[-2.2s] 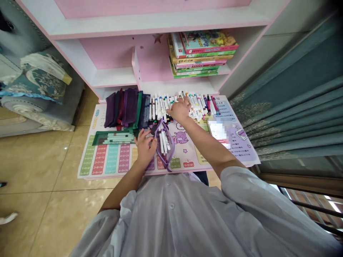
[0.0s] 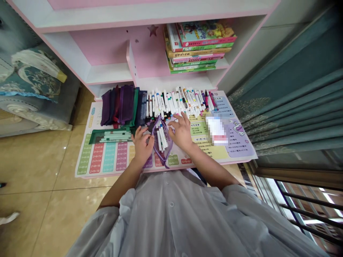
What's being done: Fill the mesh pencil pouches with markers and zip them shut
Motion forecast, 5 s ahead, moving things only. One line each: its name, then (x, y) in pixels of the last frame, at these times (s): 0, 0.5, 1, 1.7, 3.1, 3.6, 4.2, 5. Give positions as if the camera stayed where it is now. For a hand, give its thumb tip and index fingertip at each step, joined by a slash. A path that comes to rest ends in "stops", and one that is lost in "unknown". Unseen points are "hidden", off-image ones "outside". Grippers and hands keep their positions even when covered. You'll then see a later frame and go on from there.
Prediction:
left hand: (152, 136)/(152, 139) (151, 136)/(152, 138) (152, 133)/(153, 136) (177, 143)/(177, 139) (175, 136)/(175, 139) (173, 136)/(173, 139) (171, 136)/(171, 139) (167, 136)/(168, 139)
right hand: (170, 127)/(167, 127) (163, 116)/(158, 119) (177, 133)/(176, 133) (183, 138)/(181, 137) stops

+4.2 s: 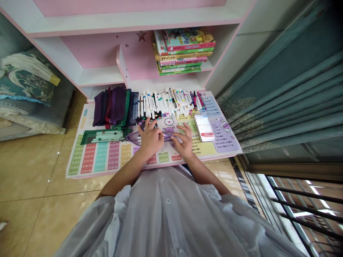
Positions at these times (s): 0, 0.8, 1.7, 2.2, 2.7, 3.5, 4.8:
left hand: (161, 134)/(161, 137) (157, 134)/(158, 137) (154, 134)/(154, 137) (153, 135)/(153, 138) (150, 135)/(150, 138) (146, 135)/(147, 138) (141, 135)/(142, 138)

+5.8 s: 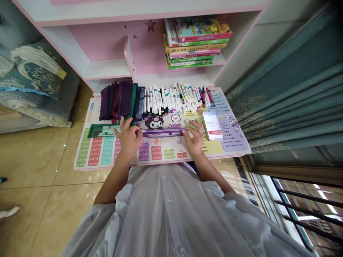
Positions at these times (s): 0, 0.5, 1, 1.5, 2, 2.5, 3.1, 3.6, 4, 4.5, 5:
purple mesh pencil pouch: (159, 133) (160, 132) (159, 132) (159, 133) (159, 133) (151, 134) (98, 142) (105, 138) (106, 137) (106, 137) (108, 136)
left hand: (139, 131)/(140, 134) (135, 130)/(136, 133) (133, 131)/(133, 133) (133, 132)/(133, 134) (138, 135)/(135, 132) (128, 134)/(126, 137) (77, 140)/(77, 142) (90, 134)/(90, 137) (91, 134)/(90, 135) (90, 130)/(88, 131) (106, 109)/(104, 114)
right hand: (184, 131)/(184, 129) (185, 130)/(185, 129) (185, 130)/(185, 128) (185, 130)/(185, 128) (185, 130)/(185, 129) (179, 131)/(180, 130) (130, 133)/(134, 137) (131, 132)/(134, 133) (131, 131)/(135, 133) (130, 133)/(136, 133) (146, 131)/(149, 132)

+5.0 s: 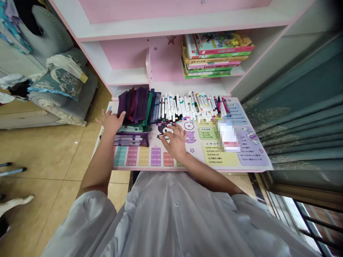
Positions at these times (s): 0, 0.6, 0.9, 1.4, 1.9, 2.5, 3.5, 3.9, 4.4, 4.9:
purple mesh pencil pouch: (123, 104) (120, 104) (119, 102) (111, 110) (167, 138) (177, 143) (174, 141) (169, 140) stops
left hand: (124, 112)/(120, 117) (120, 115)/(122, 115) (113, 112)/(115, 113) (101, 116)/(104, 120) (140, 135)/(142, 142) (150, 130)/(153, 133) (164, 139)/(165, 140) (192, 147)/(190, 143) (198, 142)/(196, 142) (195, 141)/(194, 144)
right hand: (160, 136)/(162, 138) (163, 138)/(165, 139) (164, 138)/(166, 139) (166, 138)/(166, 137) (193, 131)/(203, 118) (207, 143)/(204, 143) (198, 143)/(197, 139) stops

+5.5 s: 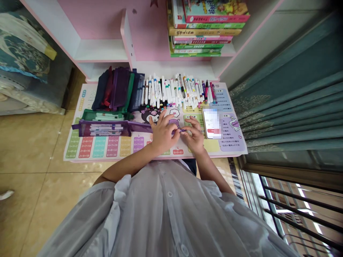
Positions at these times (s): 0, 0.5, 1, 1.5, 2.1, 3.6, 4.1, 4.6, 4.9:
purple mesh pencil pouch: (151, 128) (150, 128) (152, 130) (152, 130) (153, 130) (157, 130) stops
left hand: (177, 129)/(175, 133) (175, 129)/(174, 133) (173, 129)/(171, 133) (171, 128)/(170, 133) (169, 128)/(167, 133) (160, 128)/(160, 132) (156, 128)/(156, 132) (153, 127)/(152, 131) (152, 127)/(151, 131)

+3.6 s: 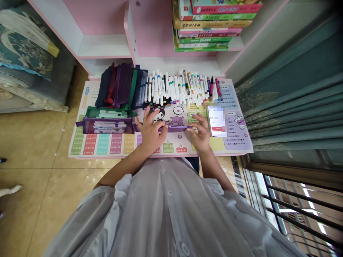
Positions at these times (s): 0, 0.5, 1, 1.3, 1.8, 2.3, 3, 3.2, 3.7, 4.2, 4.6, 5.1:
left hand: (164, 125)/(163, 130) (160, 125)/(159, 129) (157, 124)/(156, 128) (155, 125)/(154, 128) (152, 124)/(151, 128) (149, 125)/(148, 127) (145, 124)/(144, 127) (143, 124)/(142, 127) (141, 124)/(140, 127) (139, 124)/(138, 127) (136, 124)/(135, 126) (134, 124)/(133, 127)

